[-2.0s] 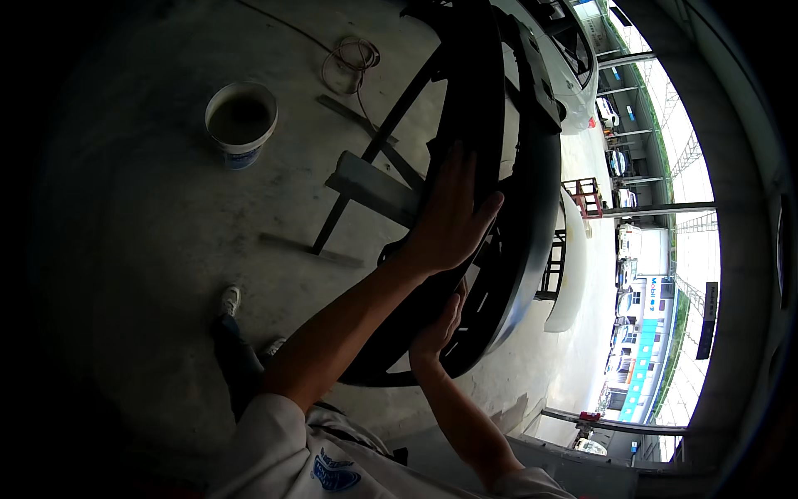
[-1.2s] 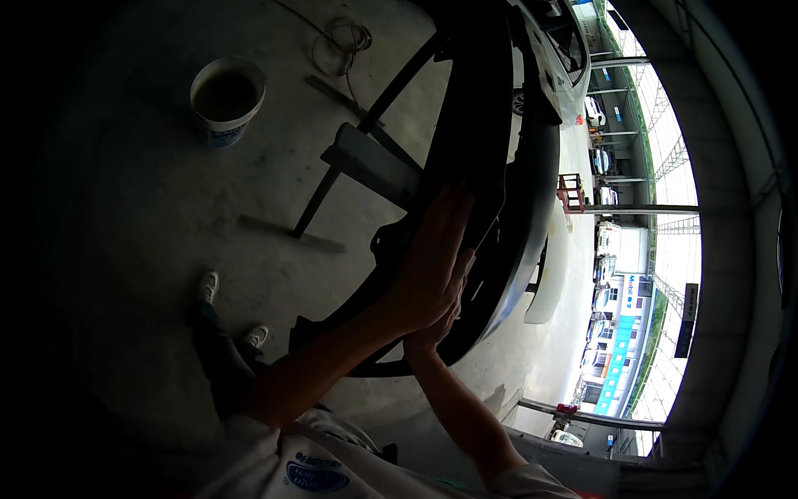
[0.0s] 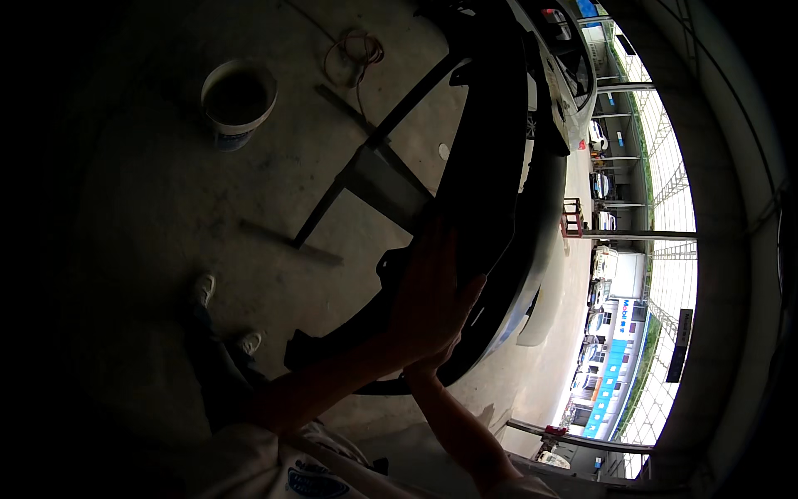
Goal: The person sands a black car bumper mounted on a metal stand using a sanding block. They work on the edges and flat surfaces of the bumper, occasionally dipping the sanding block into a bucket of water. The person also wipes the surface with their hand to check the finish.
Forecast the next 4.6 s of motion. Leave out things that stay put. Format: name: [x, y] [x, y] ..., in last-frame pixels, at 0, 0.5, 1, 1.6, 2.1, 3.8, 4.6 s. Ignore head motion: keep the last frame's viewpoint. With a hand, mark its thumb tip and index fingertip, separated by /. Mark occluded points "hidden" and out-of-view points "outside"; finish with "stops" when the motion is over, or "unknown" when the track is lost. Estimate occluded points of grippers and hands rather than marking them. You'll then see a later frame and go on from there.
left hand: [477, 281]/[447, 224] [508, 227]/[472, 178] [512, 179]/[491, 140] [438, 324]/[423, 259] [420, 298]/[408, 250] [336, 352]/[326, 328] [385, 376]/[384, 328]
right hand: [452, 315]/[445, 284] [459, 319]/[453, 290] [453, 327]/[448, 296] [464, 319]/[450, 294] [476, 307]/[454, 283] [472, 295]/[477, 275] [481, 294]/[463, 274]

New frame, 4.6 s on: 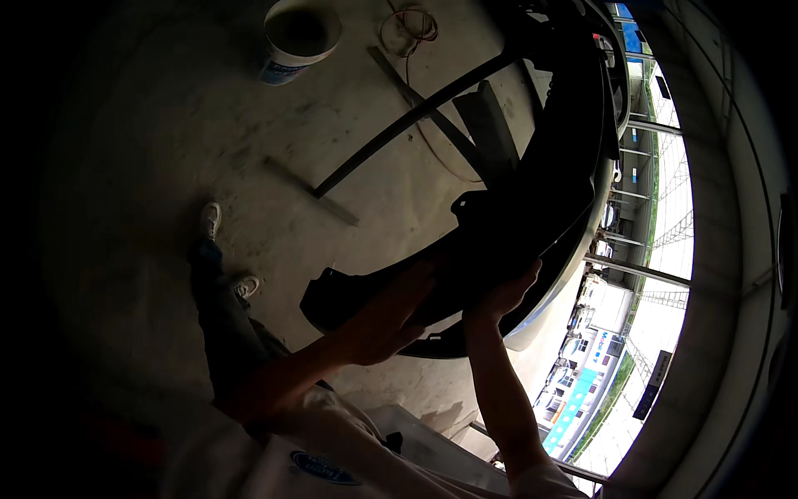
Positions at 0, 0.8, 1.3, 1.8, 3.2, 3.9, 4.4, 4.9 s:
black sanding pad: hidden hidden [477, 199] hidden [289, 275] hidden hidden [289, 325]
left hand: [432, 325]/[442, 272] [399, 292]/[401, 263] [496, 205]/[483, 192] [546, 96]/[542, 95] [284, 276]/[286, 264] [454, 301]/[476, 262] [410, 321]/[426, 291] [290, 325]/[287, 323]
right hand: [533, 260]/[515, 241] [520, 262]/[511, 243] [515, 265]/[500, 229] [511, 268]/[499, 231] [529, 262]/[515, 239] [519, 262]/[508, 234] [538, 263]/[515, 242] [525, 263]/[513, 240]

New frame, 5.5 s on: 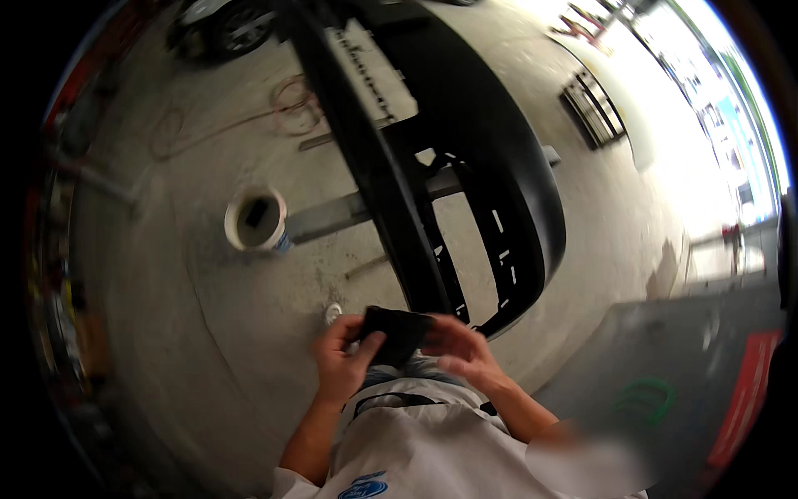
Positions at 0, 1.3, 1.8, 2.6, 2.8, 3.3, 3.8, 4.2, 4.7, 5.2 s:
black sanding pad: [395, 334] hidden [446, 347] [432, 298] [437, 326] hidden hidden hidden hidden [432, 345]
left hand: [379, 335]/[372, 323] [392, 212]/[415, 200] [376, 230]/[421, 211] [384, 265]/[437, 258] [388, 262]/[440, 258] [394, 252]/[440, 252] [399, 249]/[445, 254] [398, 247]/[448, 249] [391, 251]/[438, 247] [384, 266]/[430, 261]
right hand: [435, 364]/[425, 318] [425, 311]/[457, 337] [438, 326]/[463, 336] [423, 293]/[460, 311] [432, 312]/[458, 335] [422, 293]/[459, 308] [450, 329]/[437, 330] [453, 301]/[453, 326] [434, 308]/[461, 326] [425, 337]/[453, 345]

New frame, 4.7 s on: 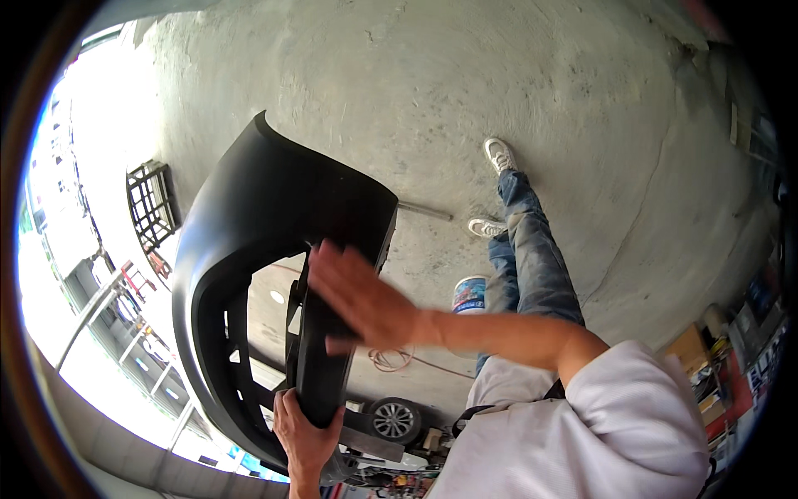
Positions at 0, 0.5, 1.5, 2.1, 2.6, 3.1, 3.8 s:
black sanding pad: hidden [369, 269] [359, 170] [215, 245] [226, 220] [220, 226] [344, 186]
left hand: [338, 412]/[296, 394] [348, 414]/[308, 394] [353, 382]/[311, 382] [356, 368]/[324, 377] [321, 373]/[326, 377] [362, 363]/[329, 372] [360, 364]/[325, 370]
right hand: [327, 347]/[315, 273] [369, 290]/[345, 235] [338, 153]/[352, 158] [233, 265]/[213, 239] [248, 244]/[237, 215] [232, 254]/[224, 220] [328, 216]/[342, 191]

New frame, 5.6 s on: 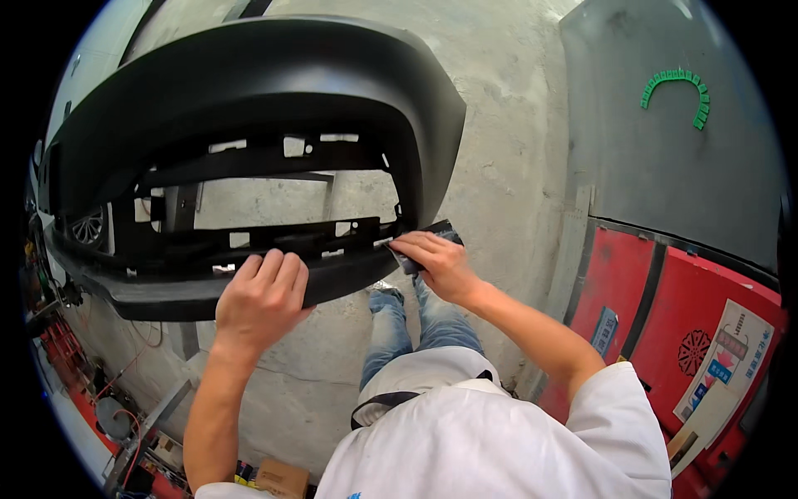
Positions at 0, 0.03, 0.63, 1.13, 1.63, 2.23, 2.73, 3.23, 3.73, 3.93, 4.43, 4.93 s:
black sanding pad: [428, 243] [427, 243] [436, 238] [429, 166] [391, 118] [274, 95] [132, 154] [169, 123] [243, 98] [289, 90] [411, 107] [417, 110]
left hand: [299, 302]/[291, 270] [300, 302]/[291, 271] [310, 295]/[307, 266] [323, 295]/[317, 266] [338, 297]/[317, 273] [297, 250]/[277, 262] [304, 235]/[295, 254] [295, 239]/[286, 254] [280, 242]/[276, 257] [280, 241]/[276, 261] [285, 246]/[276, 263] [285, 250]/[275, 263]
right hand: [414, 258]/[397, 242] [416, 254]/[403, 238] [412, 221]/[433, 222] [400, 171]/[423, 162] [367, 130]/[387, 111] [266, 120]/[260, 76] [140, 171]/[131, 147] [173, 137]/[168, 116] [240, 116]/[233, 91] [282, 110]/[279, 81] [390, 122]/[406, 85] [392, 124]/[417, 85]

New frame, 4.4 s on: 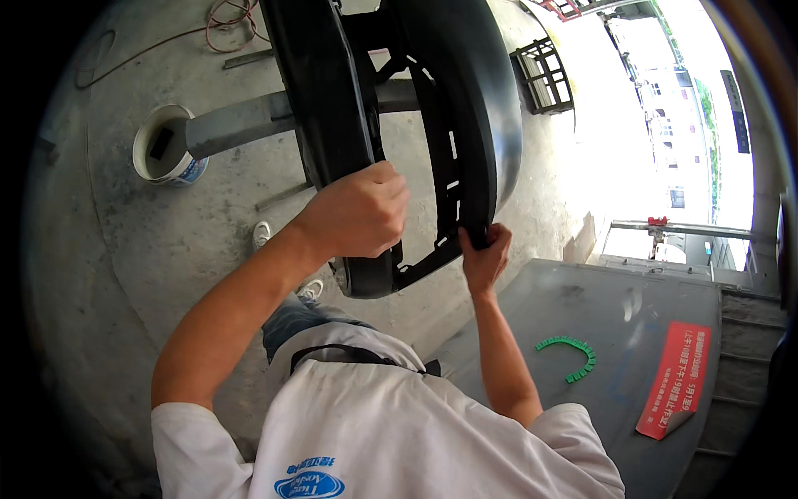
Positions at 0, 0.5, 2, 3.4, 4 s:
black sanding pad: [480, 237] [476, 240] [489, 186] [437, 279] [452, 281]
right hand: [462, 229]/[492, 227] [457, 230]/[490, 230] [465, 189]/[498, 187] [426, 269]/[436, 266] [421, 289]/[416, 271]

